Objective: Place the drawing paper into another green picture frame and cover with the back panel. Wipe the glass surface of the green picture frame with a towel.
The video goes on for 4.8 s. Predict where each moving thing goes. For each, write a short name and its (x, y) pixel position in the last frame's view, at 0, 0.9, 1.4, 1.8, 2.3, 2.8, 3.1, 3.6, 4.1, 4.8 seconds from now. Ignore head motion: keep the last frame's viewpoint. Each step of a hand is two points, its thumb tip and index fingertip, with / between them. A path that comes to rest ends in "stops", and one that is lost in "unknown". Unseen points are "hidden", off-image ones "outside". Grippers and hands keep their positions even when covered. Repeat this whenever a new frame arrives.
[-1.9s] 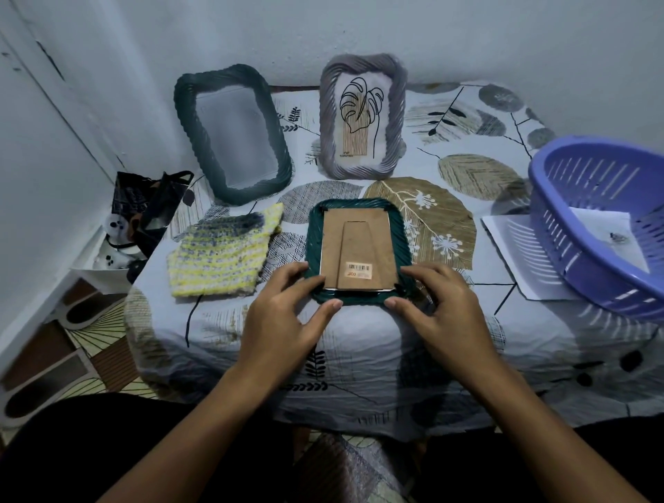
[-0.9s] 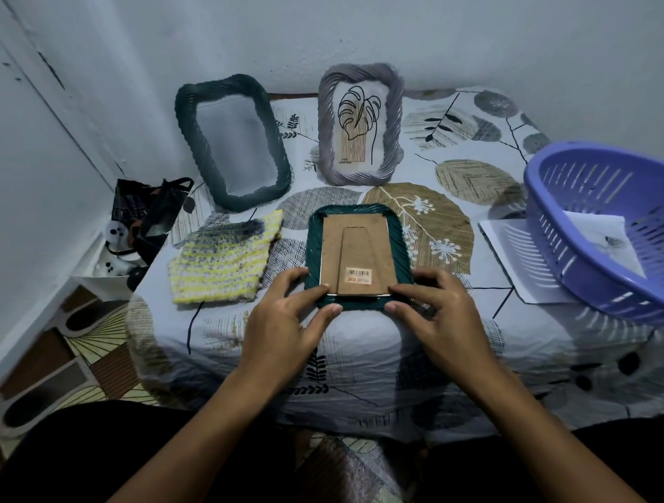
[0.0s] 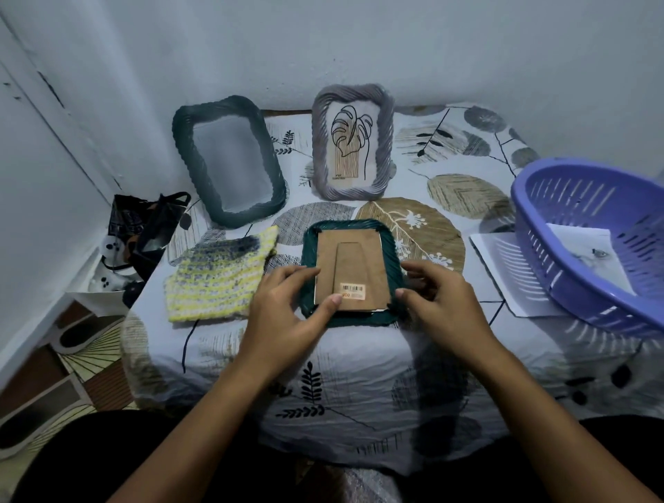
green picture frame with cat drawing: (352, 272) (380, 180) (408, 42) (376, 216) (372, 243) (373, 246) (376, 243) (366, 242) (320, 241) (320, 241)
yellow knitted towel: (217, 279) (217, 279) (217, 279) (217, 279) (217, 279) (217, 279) (217, 279) (217, 279) (226, 279) (316, 229)
left hand: (339, 294)/(319, 267) (329, 229)/(330, 218) (365, 166)/(357, 178) (318, 222)/(321, 217) (327, 262)/(325, 255) (327, 260)/(320, 256) (364, 284)/(335, 240) (355, 327)/(332, 241) (206, 265)/(189, 265) (247, 205)/(274, 221)
right hand: (395, 290)/(396, 260) (413, 210)/(413, 195) (356, 202)/(370, 164) (409, 221)/(400, 220) (408, 253)/(404, 256) (404, 254)/(404, 261) (390, 269)/(398, 240) (380, 310)/(397, 237) (269, 277)/(258, 275) (330, 202)/(317, 207)

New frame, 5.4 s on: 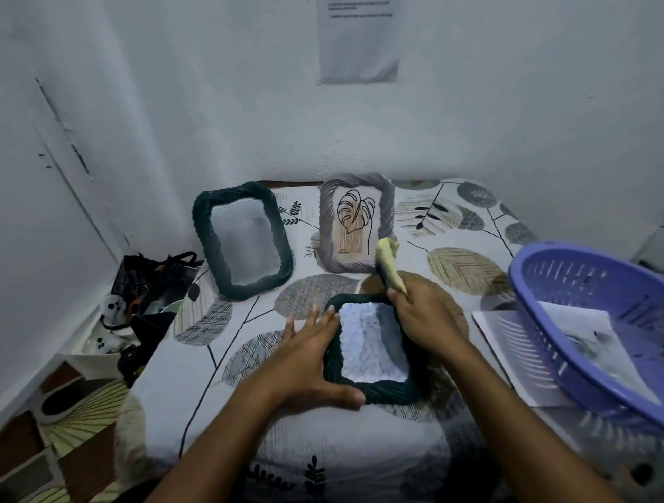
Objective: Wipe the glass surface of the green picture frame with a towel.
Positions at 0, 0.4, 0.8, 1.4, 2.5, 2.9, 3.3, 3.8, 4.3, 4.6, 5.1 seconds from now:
green picture frame with cat drawing: (373, 346) (359, 356) (357, 355) (354, 355) (356, 359) (359, 359) (360, 355) (363, 360) stops
yellow knitted towel: (390, 265) (385, 302) (382, 312) (379, 322) (382, 316) (381, 326) (383, 348) (383, 360) (386, 363) (388, 351) (408, 366)
left hand: (367, 400)/(339, 307) (361, 403)/(336, 311) (362, 403)/(336, 309) (361, 404)/(343, 312) (361, 405)/(342, 314) (360, 406)/(344, 316) (358, 408)/(341, 322) (347, 425)/(335, 316) (346, 425)/(334, 315) (345, 424)/(335, 316) (352, 410)/(335, 314)
right hand: (391, 286)/(391, 293) (351, 309)/(354, 290) (342, 335)/(340, 314) (337, 353)/(340, 319) (338, 340)/(340, 317) (341, 349)/(339, 326) (355, 381)/(339, 362) (365, 387)/(344, 375) (360, 402)/(345, 374) (356, 380)/(341, 349) (397, 397)/(377, 375)

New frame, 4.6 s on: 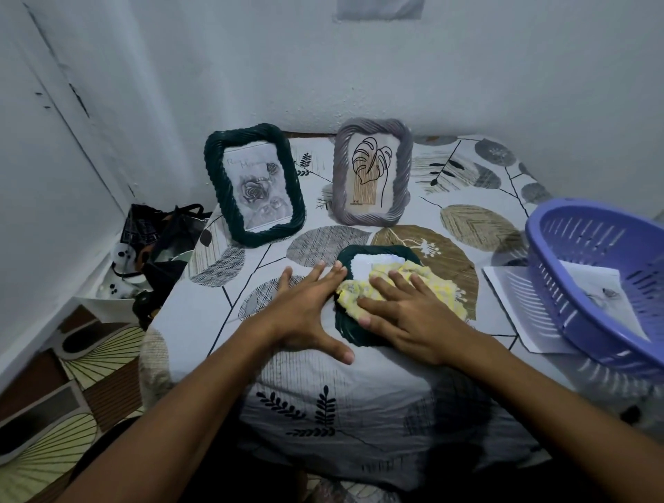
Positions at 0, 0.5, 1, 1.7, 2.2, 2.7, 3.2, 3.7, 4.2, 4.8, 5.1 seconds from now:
yellow knitted towel: (403, 294) (421, 308) (430, 268) (446, 302) (436, 278) (419, 267) (427, 269) (429, 266) (445, 308) (445, 314) (438, 292)
left hand: (356, 360)/(347, 265) (363, 349)/(347, 263) (365, 341)/(349, 263) stops
right hand: (370, 318)/(353, 295) (409, 334)/(387, 320) (397, 279)/(396, 268) (406, 322)/(401, 299) (384, 285)/(403, 285) (361, 263)/(382, 264) (373, 270)/(398, 257) (383, 273)/(396, 256) (418, 335)/(402, 321) (390, 336)/(404, 324) (393, 309)/(397, 290)

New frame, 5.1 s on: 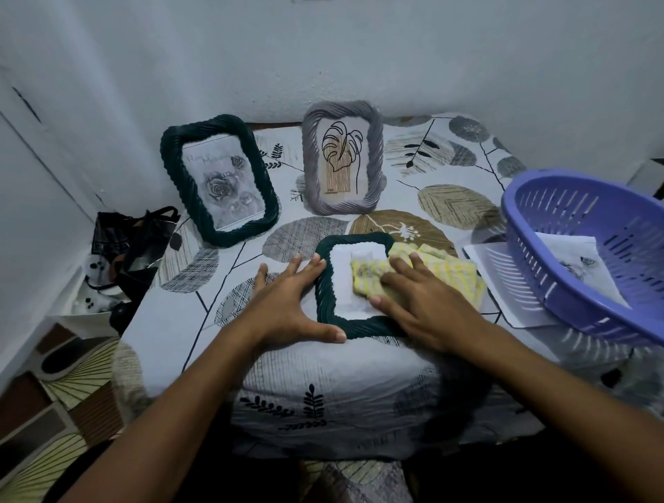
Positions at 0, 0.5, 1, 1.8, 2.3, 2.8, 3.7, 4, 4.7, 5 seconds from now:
yellow knitted towel: (418, 276) (403, 273) (399, 253) (381, 291) (421, 278) (418, 265) (419, 264) (435, 295) (419, 257) (414, 253)
left hand: (349, 337)/(327, 254) (349, 340)/(328, 255) (348, 340)/(327, 255) (343, 356)/(326, 257) (343, 354)/(327, 254) (344, 353)/(327, 255) (351, 336)/(328, 254) stops
right hand: (373, 298)/(378, 278) (370, 307)/(361, 274) (344, 281)/(359, 243) (349, 335)/(335, 308) (388, 299)/(383, 285) (382, 287)/(381, 279) (381, 286)/(383, 277) (391, 323)/(389, 308) (364, 271)/(383, 250) (359, 269)/(379, 252)

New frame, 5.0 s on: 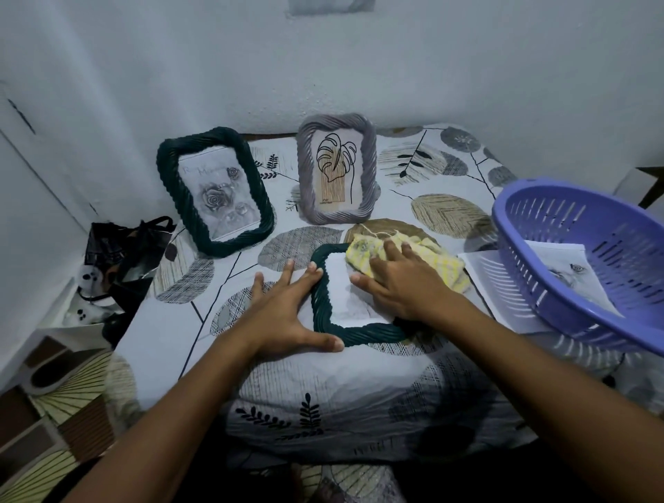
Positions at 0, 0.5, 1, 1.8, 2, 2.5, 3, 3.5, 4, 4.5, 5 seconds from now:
yellow knitted towel: (408, 261) (395, 264) (375, 278) (374, 277) (373, 278) (412, 272) (370, 277) (369, 296) (368, 296) (414, 282) (416, 283)
left hand: (345, 344)/(323, 262) (346, 344)/(323, 263) (344, 347)/(327, 267) (342, 346)/(322, 270) (343, 346)/(324, 271) (344, 348)/(324, 264) (342, 346)/(328, 276) (337, 365)/(324, 265) (336, 359)/(322, 265) (343, 333)/(325, 266) (343, 334)/(324, 264)
right hand: (354, 278)/(373, 260) (338, 289)/(359, 259) (321, 313)/(332, 283) (316, 312)/(338, 295) (315, 311)/(338, 296) (364, 294)/(378, 274) (336, 313)/(329, 299) (344, 335)/(330, 318) (340, 341)/(329, 318) (385, 304)/(378, 293) (383, 309)/(380, 301)

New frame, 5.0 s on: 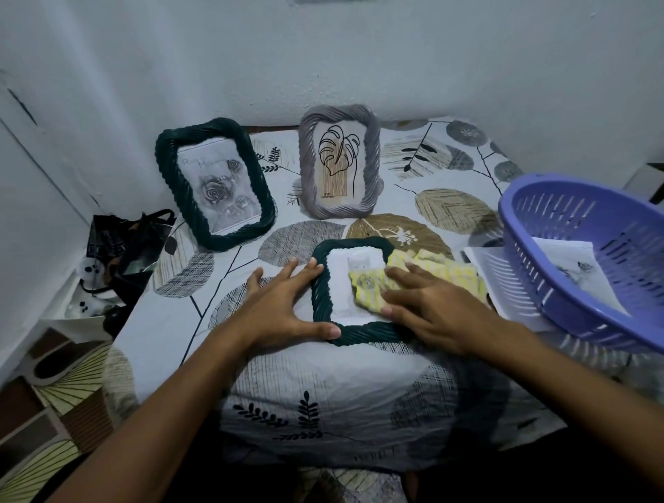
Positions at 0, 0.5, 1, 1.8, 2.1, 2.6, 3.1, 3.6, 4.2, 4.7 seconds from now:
green picture frame with cat drawing: (360, 289) (363, 290) (361, 289) (353, 306) (353, 306) (353, 306) (372, 297) (395, 245) (473, 149) (475, 142)
yellow knitted towel: (418, 280) (411, 255) (415, 265) (301, 256) (234, 296) (231, 302) (210, 290) stops
left hand: (343, 330)/(324, 259) (342, 333)/(325, 260) (341, 332)/(324, 259) (280, 260)/(279, 248) (214, 298)/(198, 276) (235, 274)/(199, 234) (355, 274)/(330, 257) (333, 236)/(319, 220) (395, 127)/(422, 141) (422, 122)/(446, 133)
right hand: (384, 306)/(380, 297) (362, 273)/(375, 251) (386, 301)/(383, 267) (324, 233)/(309, 221) (245, 286)/(253, 280) (300, 240)/(312, 263) (381, 267)/(381, 271) (420, 230)/(418, 216) (485, 166)/(492, 149) (510, 96)/(488, 132)

